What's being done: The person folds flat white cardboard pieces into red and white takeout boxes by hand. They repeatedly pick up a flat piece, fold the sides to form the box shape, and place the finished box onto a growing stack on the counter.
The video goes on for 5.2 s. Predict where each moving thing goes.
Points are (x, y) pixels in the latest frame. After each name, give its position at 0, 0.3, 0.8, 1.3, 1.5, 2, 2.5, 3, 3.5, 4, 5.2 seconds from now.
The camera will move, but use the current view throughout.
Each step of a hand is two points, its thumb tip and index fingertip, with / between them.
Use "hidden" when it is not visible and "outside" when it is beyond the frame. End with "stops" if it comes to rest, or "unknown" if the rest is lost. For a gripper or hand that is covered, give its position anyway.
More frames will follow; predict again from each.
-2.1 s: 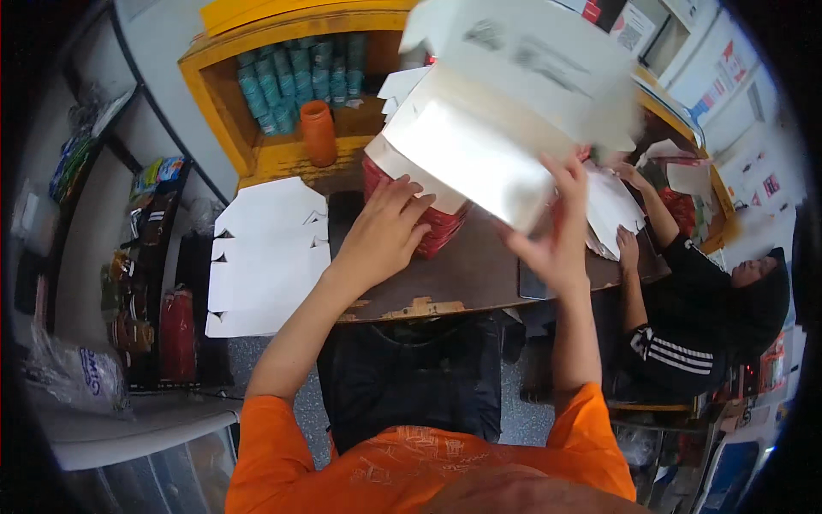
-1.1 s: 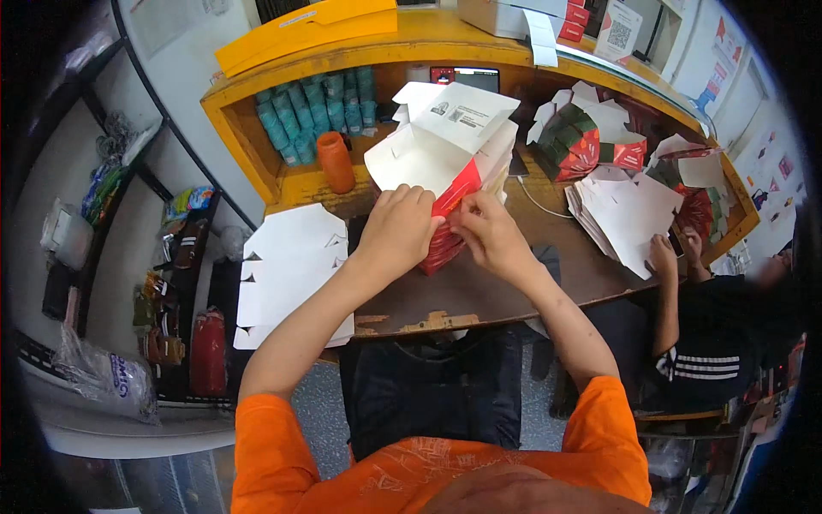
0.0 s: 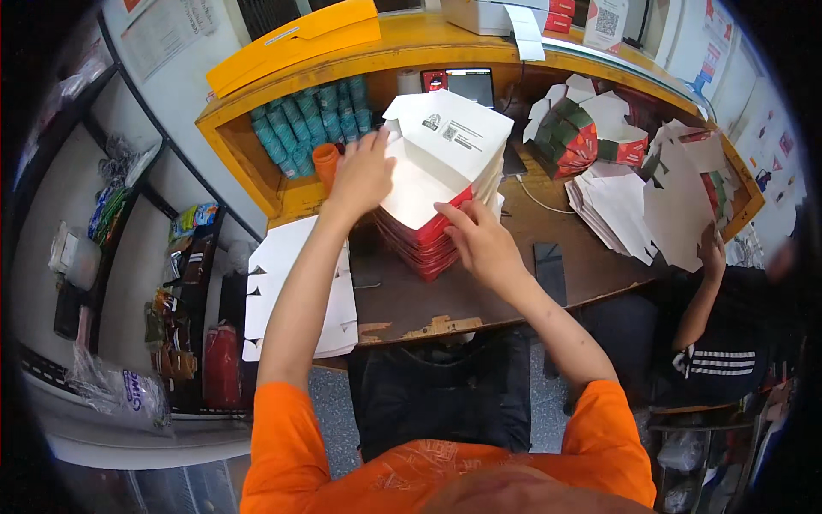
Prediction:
red and white cardboard takeout box: (303, 290) (303, 290) (303, 290) (305, 285) (301, 288) (303, 285) (299, 284) (303, 336) (406, 394) (420, 395) (432, 384)
left hand: (404, 165)/(397, 135) (368, 170)/(358, 155) (312, 364)/(316, 314) (300, 326)/(291, 325) (302, 353)/(303, 343) (305, 329)/(308, 328) (308, 313)/(308, 312) (344, 381)/(350, 377) (463, 364)/(461, 390) (450, 369)/(455, 370) (442, 420)/(457, 392)
right hand: (453, 233)/(446, 210) (438, 265)/(470, 219) (440, 264)/(478, 213) (450, 313)/(477, 282) (434, 342)/(449, 317) (372, 373)/(369, 355) (337, 361)/(332, 335) (365, 397)/(366, 350) (480, 395)/(472, 381) (490, 379)/(487, 375) (477, 347)/(475, 354)

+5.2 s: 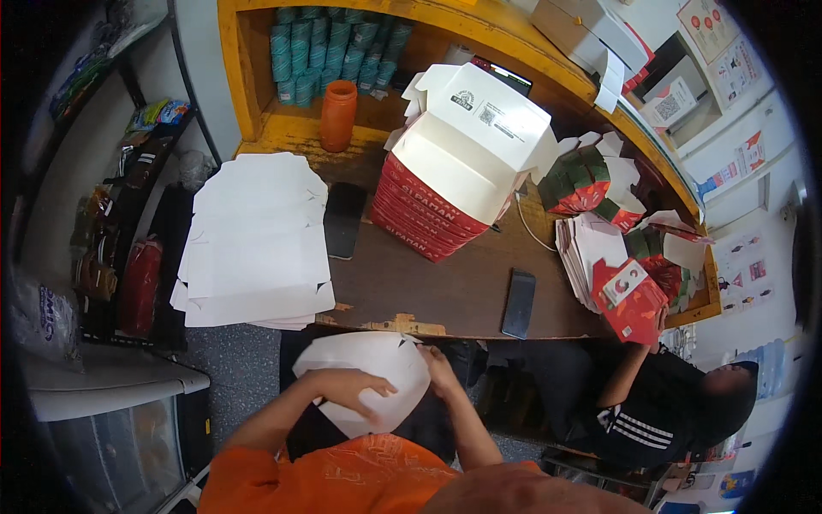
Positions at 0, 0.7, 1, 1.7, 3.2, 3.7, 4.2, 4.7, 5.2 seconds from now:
red and white cardboard takeout box: (365, 373) (377, 348) (384, 352) (392, 354) (383, 342) (388, 357) (379, 362) stops
left hand: (377, 418)/(394, 391) (376, 348)/(374, 349) (382, 348)/(383, 338) (395, 376)/(394, 340) (349, 326)/(350, 316) (384, 367)/(368, 365) (376, 363)/(364, 372) (374, 360)/(359, 371) (373, 360)/(357, 368)
right hand: (418, 346)/(413, 351) (405, 366)/(409, 361) (401, 358)/(401, 350) (401, 337)/(395, 332) (417, 333)/(415, 327) (423, 343)/(418, 335) (381, 362)/(380, 347) (390, 354)/(384, 344) (381, 359)/(381, 342)

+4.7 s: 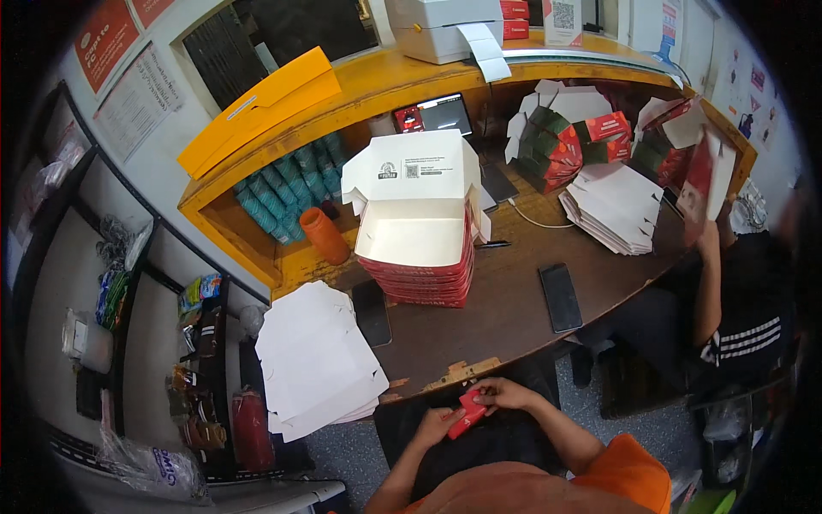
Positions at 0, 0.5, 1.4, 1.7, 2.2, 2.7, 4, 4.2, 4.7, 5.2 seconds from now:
left hand: (463, 410)/(455, 425) (463, 411)/(453, 423) (462, 411)/(457, 421) (461, 413)/(457, 421) (458, 410)/(459, 412) (472, 408)/(473, 408) (452, 397)/(451, 403) (452, 395)/(452, 401) (463, 403)/(458, 396) (443, 414)/(432, 395)
right hand: (474, 399)/(467, 393) (471, 407)/(465, 392) (465, 410)/(456, 405) (464, 412)/(456, 407) (466, 412)/(460, 405) (468, 400)/(465, 394) (486, 388)/(482, 380) (491, 373)/(486, 368) (493, 373)/(491, 370) (491, 385)/(482, 382)

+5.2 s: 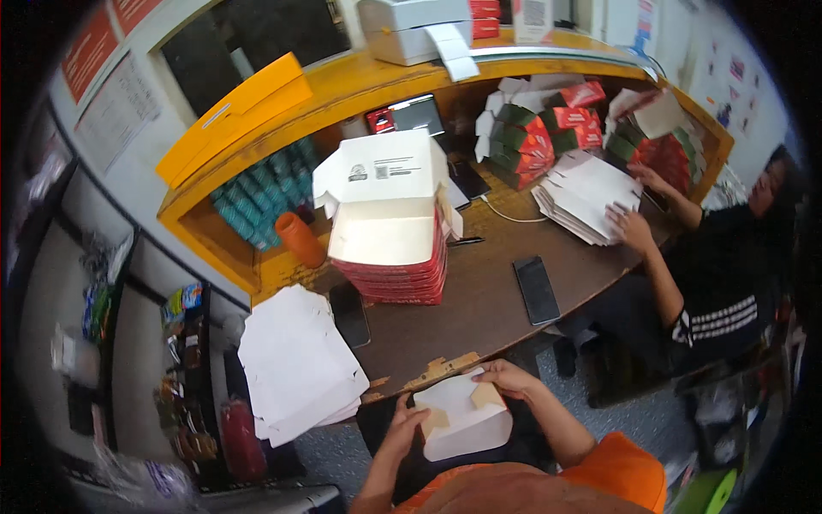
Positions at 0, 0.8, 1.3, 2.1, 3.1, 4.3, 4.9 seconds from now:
red and white cardboard takeout box: (462, 414) (474, 416) (445, 392) (367, 202) (366, 197) (367, 203) (365, 211)
left hand: (428, 410)/(417, 393) (429, 403)/(439, 390) (393, 404)/(410, 393) (364, 271)/(332, 259) (404, 259)/(383, 253) (406, 248)/(394, 209) (306, 236)/(319, 236)
right hand: (474, 379)/(465, 377) (490, 380)/(482, 383) (500, 396)/(506, 341) (409, 259)/(398, 203) (426, 258)/(422, 242) (426, 252)/(414, 236) (407, 315)/(440, 265)

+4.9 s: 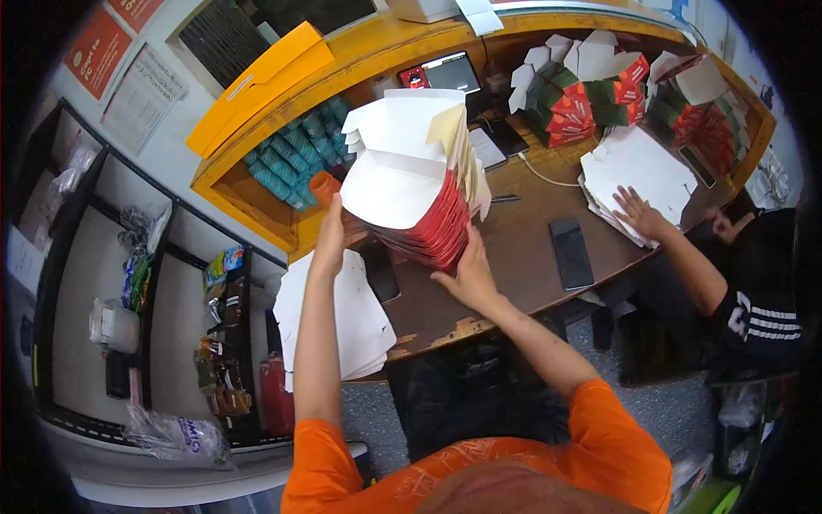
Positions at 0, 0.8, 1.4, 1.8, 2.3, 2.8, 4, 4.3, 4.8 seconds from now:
red and white cardboard takeout box: (339, 316) (332, 314) (255, 296) (423, 418) (455, 394) (445, 395) (462, 367) (499, 349) (499, 357)
left hand: (338, 193)/(353, 193) (355, 347)/(335, 310) (256, 325)/(260, 329) (463, 401)/(471, 413) (490, 378)/(494, 377) (496, 382)/(504, 382) (484, 366)/(476, 352) (511, 367)/(492, 335) (507, 378)/(500, 349)
right hand: (440, 272)/(474, 222) (547, 330)/(528, 307) (443, 401)/(432, 394) (473, 405)/(466, 389) (526, 376)/(527, 369) (501, 379)/(510, 381) (494, 372)/(493, 367) (508, 334)/(508, 331) (508, 316)/(501, 327)

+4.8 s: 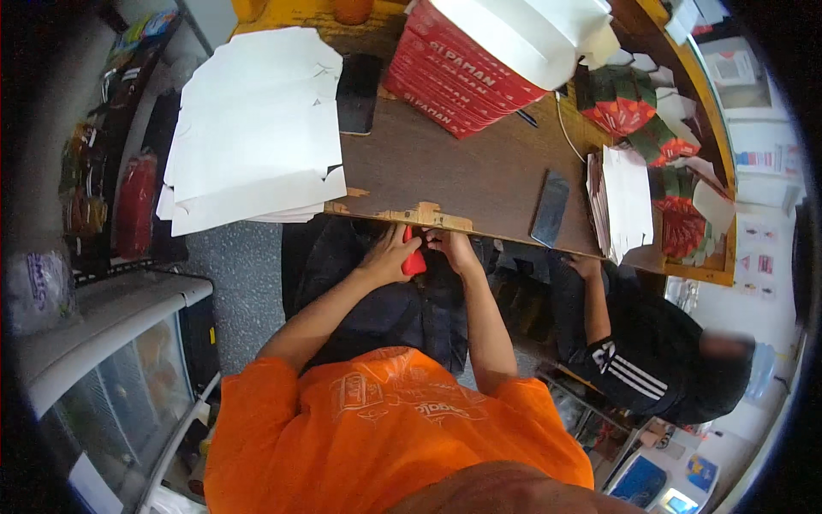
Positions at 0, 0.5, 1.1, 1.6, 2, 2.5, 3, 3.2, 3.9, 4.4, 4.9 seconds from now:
red and white cardboard takeout box: (414, 252) (417, 255) (419, 239) (403, 248) (396, 255) (396, 260) (392, 250) (392, 252) (394, 249) (397, 252) (486, 299)
left hand: (408, 277)/(416, 243) (414, 281)/(423, 244) (385, 214)/(379, 208) (398, 240)/(382, 250) (396, 246)/(377, 254) (398, 243)/(392, 249) (366, 212)/(362, 211) (372, 213)/(363, 204) (368, 216)/(365, 209) (372, 220)/(366, 217) (361, 252)/(396, 262)
right hand: (443, 216)/(426, 221) (430, 237)/(431, 232) (457, 223)/(452, 222) (433, 237)/(426, 235) (405, 250)/(402, 239) (400, 241)/(397, 238) (428, 242)/(426, 222) (425, 237)/(428, 221) (444, 222)/(428, 219) (441, 233)/(442, 223) (533, 370)/(558, 286)

